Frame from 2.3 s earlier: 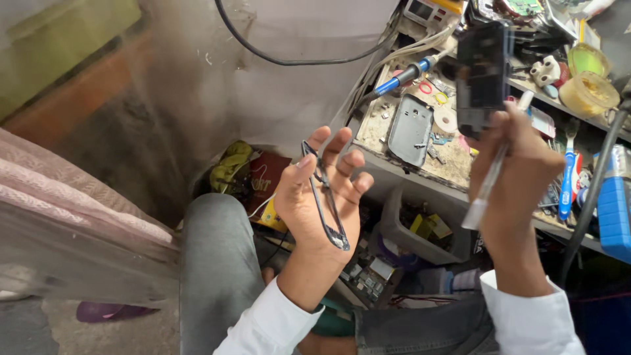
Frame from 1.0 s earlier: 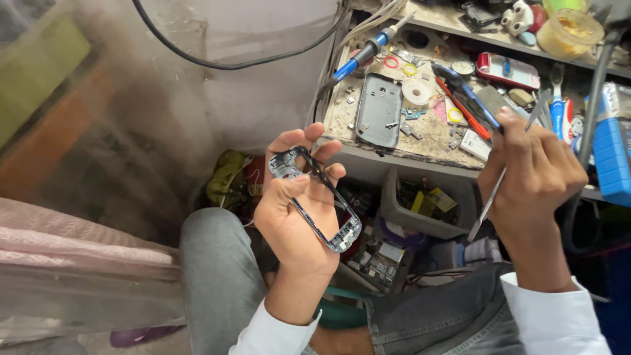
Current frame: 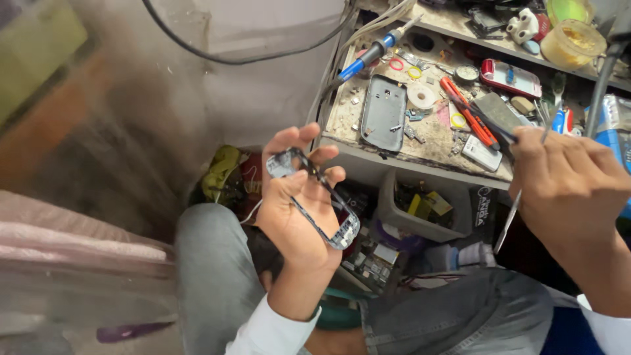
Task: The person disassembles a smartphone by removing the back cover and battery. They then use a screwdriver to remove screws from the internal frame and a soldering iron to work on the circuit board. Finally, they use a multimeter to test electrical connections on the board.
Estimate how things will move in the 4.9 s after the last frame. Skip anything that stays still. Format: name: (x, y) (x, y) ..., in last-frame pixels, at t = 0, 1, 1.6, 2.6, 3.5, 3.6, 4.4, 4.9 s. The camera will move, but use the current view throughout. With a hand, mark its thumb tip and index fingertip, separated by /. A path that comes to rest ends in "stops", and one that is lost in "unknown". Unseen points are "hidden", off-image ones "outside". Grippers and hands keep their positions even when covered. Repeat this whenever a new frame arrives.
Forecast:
black plastic phone frame: (314, 198) (416, 131) (413, 121) (411, 114) stops
opened smartphone body: (488, 123) (547, 159) (554, 169) (389, 169) (442, 135) (444, 131) (429, 139) (429, 139)
thin metal pry tool: (524, 187) (574, 258) (567, 264) (504, 238) (488, 121) (492, 118) (484, 115) (484, 115)
blue soldering iron: (373, 54) (373, 54) (373, 54) (373, 54) (373, 54) (373, 54) (362, 54) (394, 60)
left hand: (299, 176)/(290, 130) (437, 94)/(436, 71) (423, 76)/(428, 62) (375, 158)/(402, 138) (455, 144)/(443, 87) (453, 142)/(444, 96) (359, 75)/(344, 63) (373, 67)/(383, 62)
right hand: (524, 142)/(527, 133) (566, 199)/(536, 194) (591, 207)/(554, 199) (536, 193)/(483, 183) (506, 131)/(517, 143) (510, 130)/(519, 134) (503, 158)/(524, 150) (503, 188)/(537, 180)

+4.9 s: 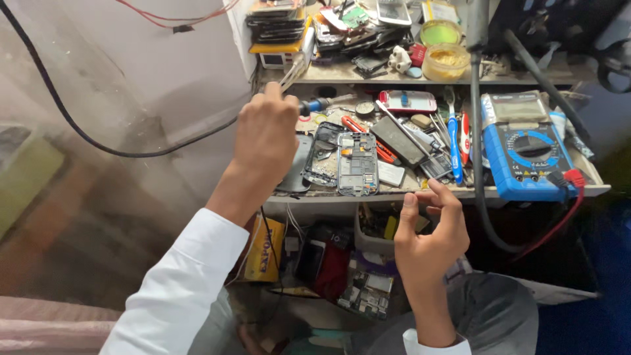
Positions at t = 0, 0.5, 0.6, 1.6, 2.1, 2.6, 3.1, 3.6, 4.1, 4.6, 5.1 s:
blue soldering iron: (307, 106) (325, 111) (325, 110) (313, 157) (246, 159) (332, 223) (448, 153) (442, 188) (449, 198) (445, 198) (451, 193)
left hand: (281, 121)/(288, 114) (300, 123)/(303, 122) (300, 123)/(304, 122) (283, 193)/(281, 167) (232, 190)/(223, 168) (331, 288)/(322, 271) (357, 209)/(351, 182) (346, 203)/(346, 183) stops
right hand: (411, 194)/(433, 181) (409, 193)/(430, 180) (408, 193)/(430, 180) (406, 206)/(421, 198) (363, 223)/(372, 217) (332, 257)/(338, 231) (478, 171)/(475, 155) (479, 199)/(461, 197) (483, 213)/(466, 207) (479, 209)/(464, 202) (484, 205)/(470, 204)

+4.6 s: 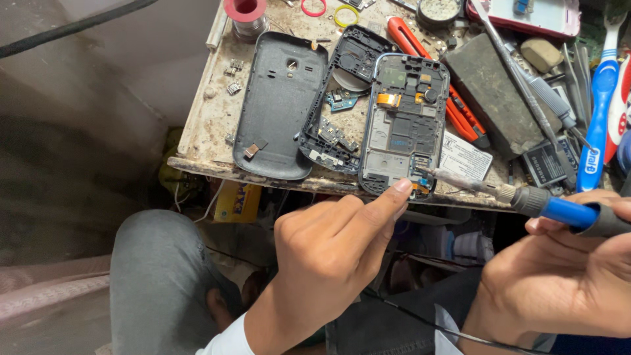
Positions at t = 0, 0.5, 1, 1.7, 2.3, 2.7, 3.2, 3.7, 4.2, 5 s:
blue soldering iron: (578, 216) (582, 199) (581, 197) (583, 196) (584, 194) (581, 198) (582, 197) (584, 200) (586, 198) (583, 202)
right hand: outside/(596, 217) outside/(597, 214) (630, 231)/(590, 216) (623, 215)/(596, 207) outside/(596, 212) (626, 219)/(592, 210) (624, 222)/(590, 213) (610, 223)/(582, 218) (611, 223)/(600, 205) (610, 231)/(596, 213)

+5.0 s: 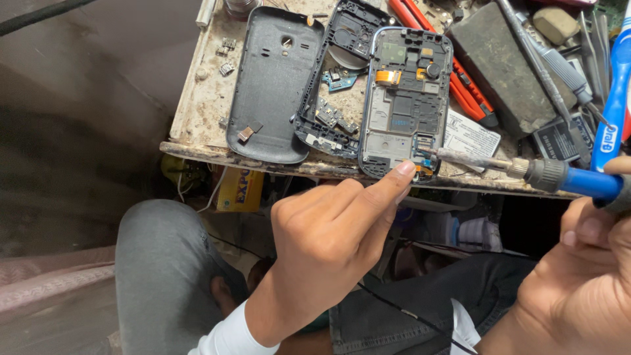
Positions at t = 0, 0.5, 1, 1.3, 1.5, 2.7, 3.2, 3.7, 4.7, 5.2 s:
blue soldering iron: (598, 184) (598, 186) (598, 181) (594, 185) (589, 183) (599, 179) (589, 173) outside (222, 81) outside
left hand: (391, 195)/(408, 163) (391, 193)/(408, 162) (388, 195)/(410, 160) (389, 194)/(409, 161) (388, 195)/(406, 163) (392, 197)/(410, 165) (392, 196)/(408, 167) (393, 203)/(415, 170) (186, 227)/(195, 137) unknown
right hand: (628, 214)/(613, 196) (624, 209)/(603, 201) (622, 216)/(608, 207) (624, 204)/(605, 196) (624, 202)/(603, 196) outside/(612, 186) outside/(608, 191) outside outside unknown

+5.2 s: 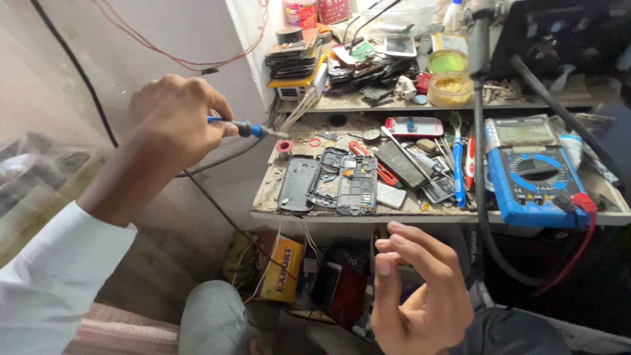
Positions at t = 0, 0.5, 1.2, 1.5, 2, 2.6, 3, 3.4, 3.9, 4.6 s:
blue soldering iron: (240, 128) (249, 117) (245, 118) (235, 124) (274, 122) (290, 134) stops
left hand: (237, 131)/(227, 119) (242, 115)/(233, 104) (231, 115)/(236, 105) (212, 121)/(220, 105) (266, 129)/(261, 121) (286, 144)/(267, 141) (276, 130)/(270, 125) (321, 244)/(315, 242) outside outside
right hand: (383, 251)/(398, 237) (395, 249)/(421, 235) (398, 246)/(421, 230) (397, 241)/(417, 225) (400, 243)/(422, 228) (406, 243)/(429, 229) (416, 241)/(440, 227) (531, 202)/(546, 197) (450, 153)/(451, 147) (469, 151)/(468, 135)

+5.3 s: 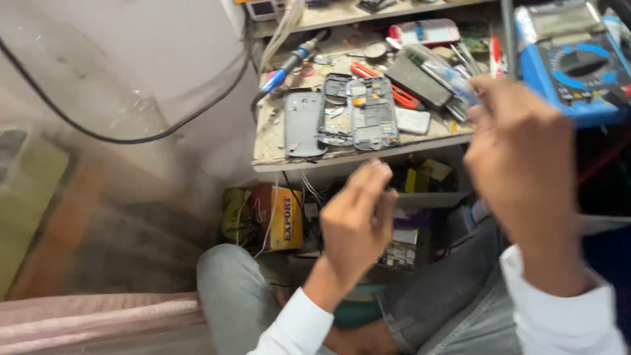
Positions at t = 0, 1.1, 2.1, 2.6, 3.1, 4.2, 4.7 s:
blue and white toothbrush: (461, 85) (422, 121) (418, 141) (418, 142) (420, 144) (416, 149) (404, 149)
left hand: (389, 193)/(383, 171) (363, 164)/(364, 135) (357, 174)/(365, 148) (355, 179)/(365, 148) (356, 177)/(365, 148) stops
right hand: (469, 112)/(473, 89) (443, 132)/(436, 118) (442, 158)/(427, 138) (440, 155)/(426, 138) (441, 159)/(426, 139) (439, 165)/(427, 144) (430, 168)/(417, 147)

